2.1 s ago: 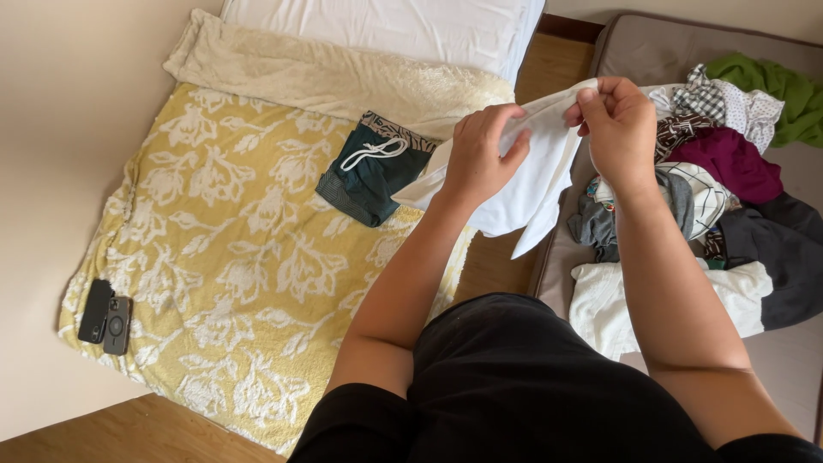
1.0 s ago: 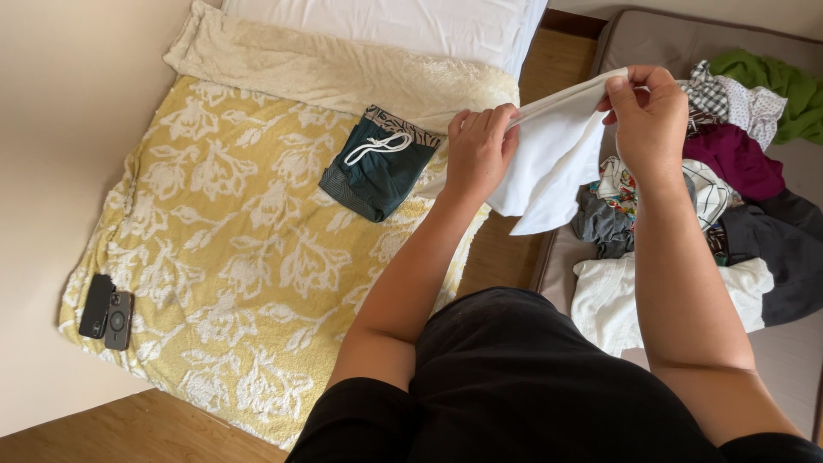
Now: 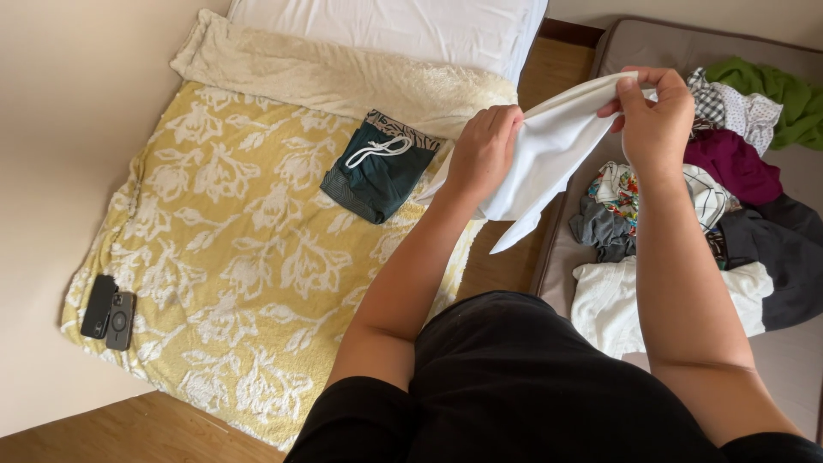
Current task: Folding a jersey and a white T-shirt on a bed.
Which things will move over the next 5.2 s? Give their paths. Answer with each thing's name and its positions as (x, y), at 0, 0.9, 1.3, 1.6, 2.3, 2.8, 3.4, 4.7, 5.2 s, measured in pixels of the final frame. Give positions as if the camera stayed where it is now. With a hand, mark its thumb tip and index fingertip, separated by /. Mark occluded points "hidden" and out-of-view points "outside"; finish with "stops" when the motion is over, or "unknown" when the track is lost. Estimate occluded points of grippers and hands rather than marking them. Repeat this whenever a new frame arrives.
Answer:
white T-shirt: (543, 154) (572, 163) (597, 152) (605, 151) (518, 195) (541, 181) (549, 177) (534, 184) (525, 183)
left hand: (518, 123)/(514, 123) (517, 143)/(517, 130) (512, 145)/(508, 141) (524, 124)/(511, 122) (541, 125)/(535, 102) (549, 131)/(547, 125) (546, 134)/(546, 134) (518, 138)/(522, 122) (530, 142)/(535, 138)
right hand: (626, 77)/(626, 78) (589, 100)/(595, 93) (639, 90)/(646, 82) (660, 95)/(666, 88) (548, 134)/(554, 130) (590, 99)/(589, 99) (578, 115)/(588, 83) (550, 132)/(563, 122) (530, 163)/(543, 136)

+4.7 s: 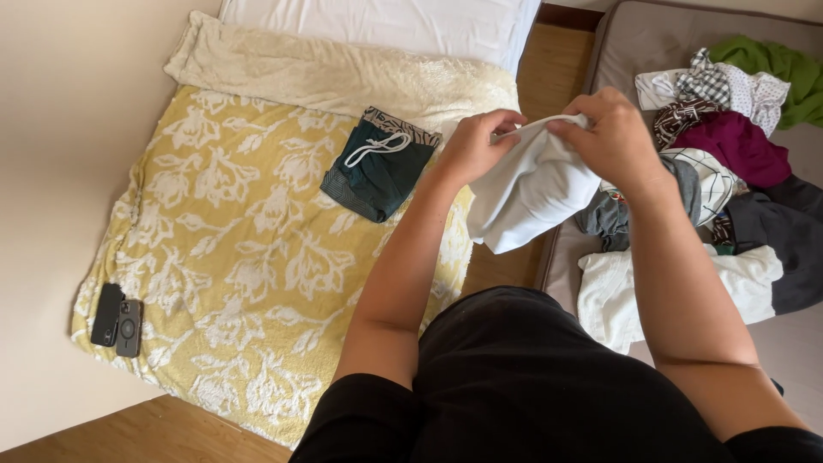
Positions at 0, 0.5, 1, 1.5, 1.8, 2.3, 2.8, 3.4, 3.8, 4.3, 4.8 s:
white T-shirt: (534, 183) (524, 181) (542, 169) (508, 177) (518, 163) (526, 150) (527, 165) (534, 184) (535, 181) (550, 162) (572, 140)
left hand: (517, 136)/(521, 119) (530, 140)/(535, 135) (501, 138)/(511, 128) (532, 134)/(527, 128) (490, 102)/(484, 103) (503, 118)/(501, 118) (524, 91)/(501, 99) (521, 93)/(522, 76) (555, 105)/(560, 93) (564, 127)/(558, 121) (542, 141)/(530, 137)
right hand: (549, 130)/(563, 119) (529, 161)/(543, 134) (575, 117)/(582, 110) (523, 148)/(541, 128) (548, 129)/(565, 116) (551, 131)/(566, 119) (546, 148)/(567, 127) (583, 110)/(582, 102) (567, 118)/(570, 101) (583, 100)/(587, 91) (615, 69)/(617, 64)

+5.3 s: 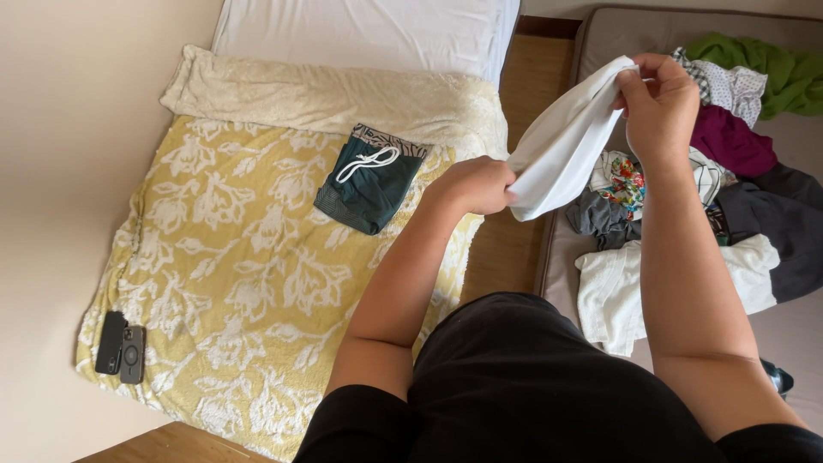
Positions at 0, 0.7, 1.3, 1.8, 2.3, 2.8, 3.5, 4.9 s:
white T-shirt: (566, 141) (531, 136) (515, 140) (521, 140) (508, 139) (498, 151) (486, 184) (530, 135)
left hand: (515, 196)/(505, 196) (446, 105)/(443, 117) (433, 102)/(436, 97) (457, 94)/(458, 101) (439, 89)/(437, 98) (454, 91)/(449, 99) (493, 121)/(485, 120) (496, 151)/(487, 124)
right hand: (623, 72)/(626, 65) (616, 79)/(620, 73) (609, 89)/(611, 92) (626, 85)/(635, 74) (608, 84)/(604, 95) (594, 90)/(598, 87) (496, 116)/(503, 121) (584, 51)/(582, 61)

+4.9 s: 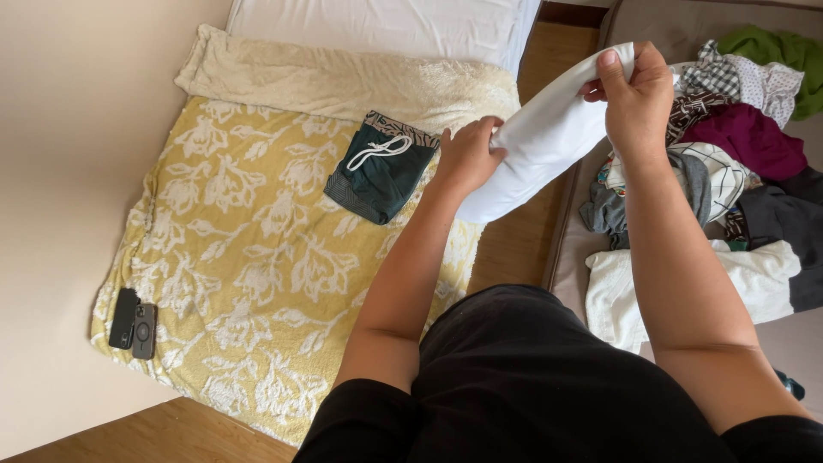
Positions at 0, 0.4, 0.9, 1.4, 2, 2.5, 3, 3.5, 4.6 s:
white T-shirt: (547, 135) (550, 133) (539, 147) (510, 166) (503, 172) (521, 180) (514, 174) (506, 174) (498, 172)
left hand: (511, 151)/(502, 122) (489, 134)/(487, 124) (506, 138)/(510, 140) (501, 136)/(501, 135) (508, 109)/(517, 119) (512, 132)/(531, 90) (506, 120)/(497, 120) (503, 118)/(494, 118) (505, 125)/(498, 123)
right hand: (607, 52)/(603, 62) (635, 43)/(628, 52) (622, 45)/(623, 42) (529, 122)/(538, 93) (501, 147)/(527, 112) (546, 132)/(534, 113) (549, 136)/(523, 106) (517, 137)/(524, 121) (514, 147)/(515, 108)

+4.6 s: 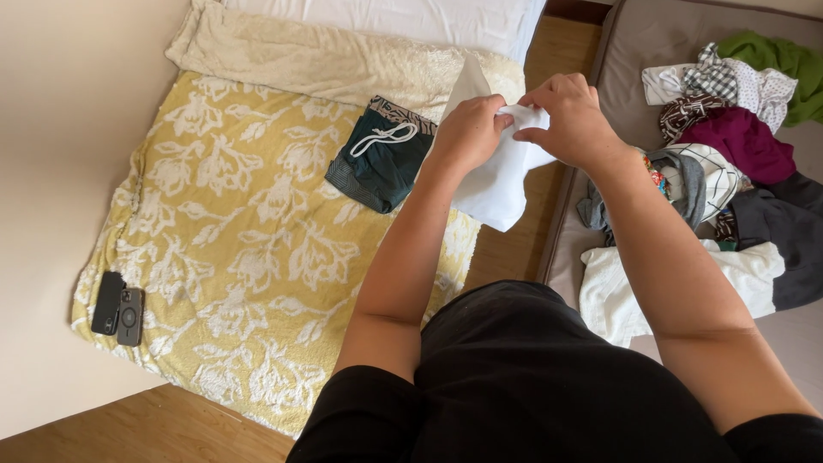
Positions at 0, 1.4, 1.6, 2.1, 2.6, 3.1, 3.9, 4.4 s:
white T-shirt: (502, 165) (528, 169) (530, 179) (523, 169) (502, 180) (461, 207) (459, 199) (437, 207)
left hand: (511, 117)/(503, 113) (507, 123)/(499, 130) (513, 134)/(508, 139) (525, 116)/(525, 124) (491, 126)/(472, 108) (458, 162)/(448, 162) (436, 186)/(434, 193) (422, 202)/(421, 204)
right hand: (520, 140)/(522, 99) (549, 147)/(533, 127) (546, 157)/(534, 129) (526, 117)/(526, 102) (523, 149)/(508, 102) (464, 165)/(470, 162) (474, 143)/(477, 148) (469, 153)/(458, 159)

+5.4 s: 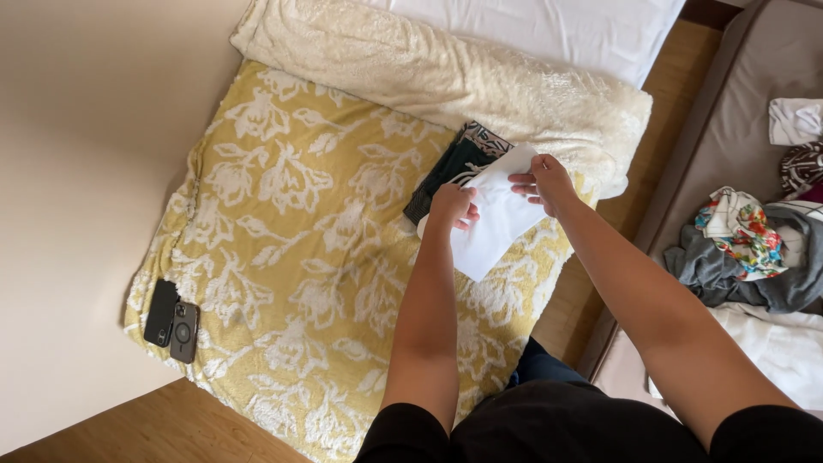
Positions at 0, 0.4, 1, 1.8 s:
white T-shirt: (495, 216) (486, 190) (491, 190) (494, 174)
left hand: (475, 191)/(472, 201) (460, 168)/(458, 172) (452, 181)/(456, 175) (505, 173)/(492, 151)
right hand: (536, 157)/(526, 164) (516, 139)/(513, 130) (500, 164)/(490, 154) (477, 156)/(472, 131)

